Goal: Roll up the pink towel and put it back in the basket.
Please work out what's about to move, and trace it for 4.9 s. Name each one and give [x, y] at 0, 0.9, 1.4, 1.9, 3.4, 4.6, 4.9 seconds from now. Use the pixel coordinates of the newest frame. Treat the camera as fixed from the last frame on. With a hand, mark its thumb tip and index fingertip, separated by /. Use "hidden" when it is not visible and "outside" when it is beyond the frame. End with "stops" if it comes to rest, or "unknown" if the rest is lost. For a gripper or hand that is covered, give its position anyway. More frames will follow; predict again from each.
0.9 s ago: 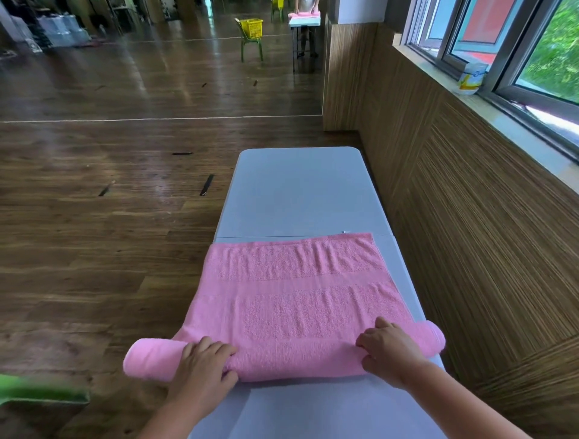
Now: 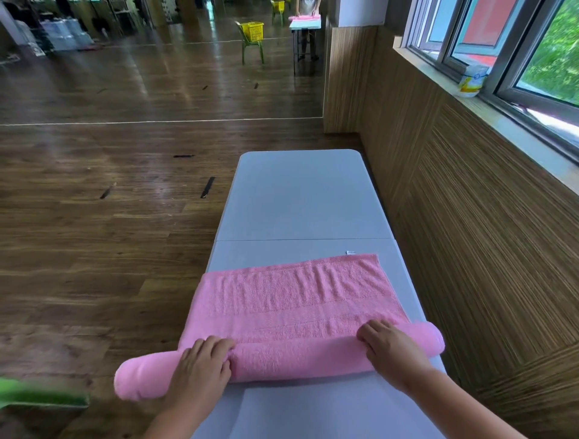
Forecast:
pink towel: [291, 333] [288, 341] [286, 347] [283, 351] [291, 342] [316, 328] [329, 344]
left hand: [226, 368]/[231, 354] [225, 389]/[235, 364] [230, 367]/[233, 358] [221, 368]/[226, 356] [248, 344]/[242, 328] [296, 321]/[286, 305] [312, 361]/[308, 366]
right hand: [369, 350]/[362, 344] [367, 366]/[363, 355] [364, 362]/[355, 348] [369, 354]/[364, 351] [374, 343]/[373, 325] [326, 322]/[343, 323] [319, 372]/[338, 311]

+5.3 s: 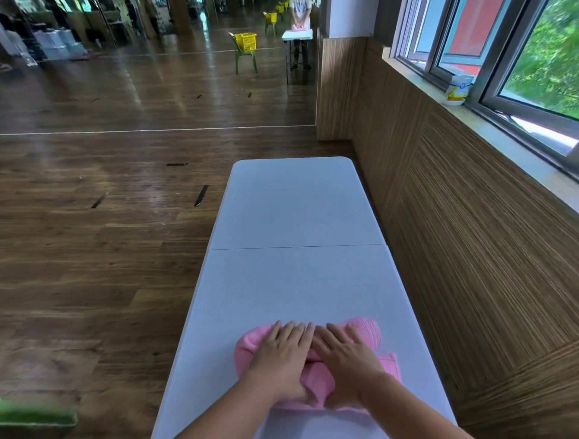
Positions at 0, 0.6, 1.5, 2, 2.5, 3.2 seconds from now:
pink towel: [315, 364] [319, 364] outside outside outside outside
left hand: [317, 396]/[311, 320] [275, 394]/[287, 328] outside outside outside outside
right hand: [326, 401]/[309, 331] [377, 370]/[354, 332] outside outside outside outside

